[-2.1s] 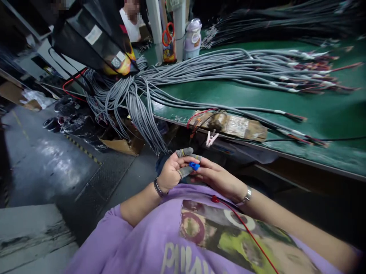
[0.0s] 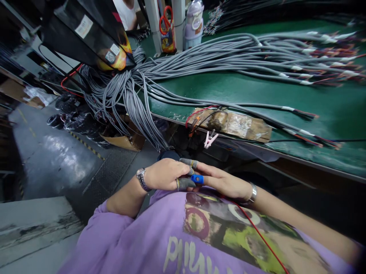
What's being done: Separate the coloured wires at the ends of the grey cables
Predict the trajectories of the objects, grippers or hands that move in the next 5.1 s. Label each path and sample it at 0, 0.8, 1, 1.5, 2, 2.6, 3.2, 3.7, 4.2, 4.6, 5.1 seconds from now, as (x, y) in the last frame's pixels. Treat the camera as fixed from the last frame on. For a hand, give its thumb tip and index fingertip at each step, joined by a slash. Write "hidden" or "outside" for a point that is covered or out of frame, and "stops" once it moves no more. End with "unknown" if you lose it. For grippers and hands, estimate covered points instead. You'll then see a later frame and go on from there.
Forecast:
left hand: (193, 187)/(187, 179) (198, 190)/(190, 181) (201, 195)/(192, 179) (204, 194)/(196, 181) (213, 183)/(208, 158) (218, 177)/(225, 161) (226, 174)/(247, 162) (222, 171)/(241, 164) (210, 172)/(210, 155) (204, 174)/(207, 160) (199, 179)/(202, 157)
right hand: (194, 177)/(180, 161) (194, 182)/(178, 162) (195, 180)/(180, 159) (196, 184)/(181, 160) (202, 159)/(193, 152) (221, 157)/(189, 159) (222, 163)/(196, 166) (224, 158)/(219, 156) (213, 168)/(212, 154) (211, 170)/(207, 162) (206, 175)/(194, 160)

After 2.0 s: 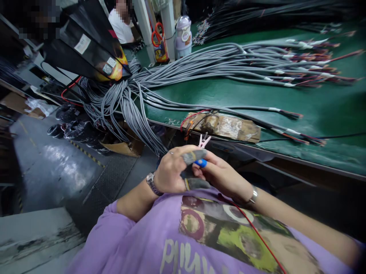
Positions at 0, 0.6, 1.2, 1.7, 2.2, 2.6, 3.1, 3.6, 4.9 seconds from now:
left hand: (207, 185)/(201, 161) (212, 178)/(217, 162) (219, 176)/(235, 163) (216, 173)/(231, 165) (205, 175)/(205, 158) (201, 177)/(202, 163) (197, 182)/(199, 160) (200, 180)/(200, 169) (217, 201)/(207, 185)
right hand: (196, 162)/(188, 156) (213, 159)/(184, 163) (215, 165)/(192, 169) (216, 160)/(213, 159) (209, 170)/(207, 157) (207, 173)/(204, 164) (203, 178)/(191, 163) (203, 176)/(190, 158) (206, 187)/(186, 162)

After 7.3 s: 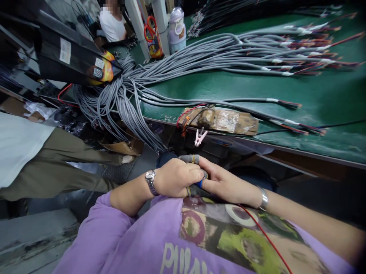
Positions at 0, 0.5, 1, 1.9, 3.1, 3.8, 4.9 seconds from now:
small bunch of grey cables with coloured wire ends: (216, 102) (216, 102) (216, 102) (216, 102) (216, 102) (214, 100) (205, 90)
left hand: (202, 190)/(197, 182) (202, 191)/(204, 169) (212, 184)/(207, 174) (205, 185)/(197, 176) (212, 187)/(204, 176) (201, 117)/(200, 113) (236, 80)/(229, 75)
right hand: (194, 181)/(179, 162) (191, 169)/(182, 161) (193, 174)/(191, 167) (201, 174)/(181, 155) (201, 178)/(187, 159) (298, 119)/(293, 113) unknown

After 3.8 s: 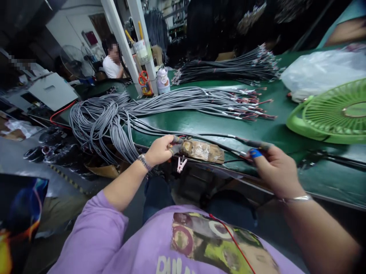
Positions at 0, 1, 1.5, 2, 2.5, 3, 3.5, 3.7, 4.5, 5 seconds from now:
small bunch of grey cables with coloured wire ends: (192, 135) (186, 124) (161, 169) (149, 185) (151, 188) (153, 187) (154, 187) (155, 185) (154, 183) (153, 182)
left hand: (181, 148)/(181, 144) (205, 121)/(201, 117) (188, 195)/(187, 188) (168, 197)/(174, 204) (174, 209)/(175, 203) (174, 195)/(171, 199) (179, 194)/(173, 199) (176, 184)/(175, 196) (178, 185)/(175, 196) (176, 183)/(174, 194)

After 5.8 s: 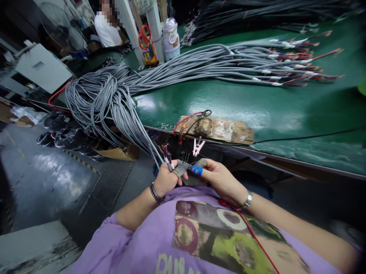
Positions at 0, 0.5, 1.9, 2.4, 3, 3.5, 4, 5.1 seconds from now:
left hand: (187, 165)/(186, 176) (194, 174)/(186, 183) (198, 162)/(194, 173) (199, 162)/(193, 175) (197, 165)/(194, 177) (196, 163)/(194, 175) (197, 164)/(194, 176) (195, 162)/(195, 173)
right hand: (191, 169)/(198, 171) (200, 159)/(198, 160) (202, 137)/(193, 147) (203, 136)/(193, 147) (199, 141)/(194, 147) (204, 137)/(197, 149) (204, 133)/(194, 144) (204, 134)/(190, 147)

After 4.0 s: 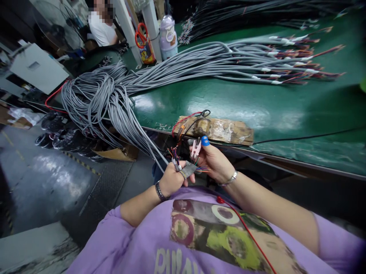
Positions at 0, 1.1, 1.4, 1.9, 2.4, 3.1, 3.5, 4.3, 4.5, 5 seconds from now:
small bunch of grey cables with coloured wire ends: (167, 164) (167, 165) (168, 164) (167, 166) (167, 165) (167, 163) (167, 165) (171, 169) (175, 168) (173, 163)
left hand: (196, 166)/(193, 178) (194, 164)/(194, 175) (195, 164)/(195, 175) (194, 168)/(192, 179) (193, 165)/(193, 176) (192, 161)/(193, 172) (193, 163)/(193, 175) (195, 175)/(193, 184) (194, 176)/(192, 180) (200, 173)/(196, 180)
right hand: (202, 134)/(193, 146) (202, 136)/(189, 149) (202, 136)/(192, 148) (204, 135)/(193, 146) (200, 139)/(192, 146) (200, 139)/(192, 147) (200, 140)/(191, 147) (202, 163)/(197, 165) (199, 172)/(200, 169) (205, 172)/(200, 167)

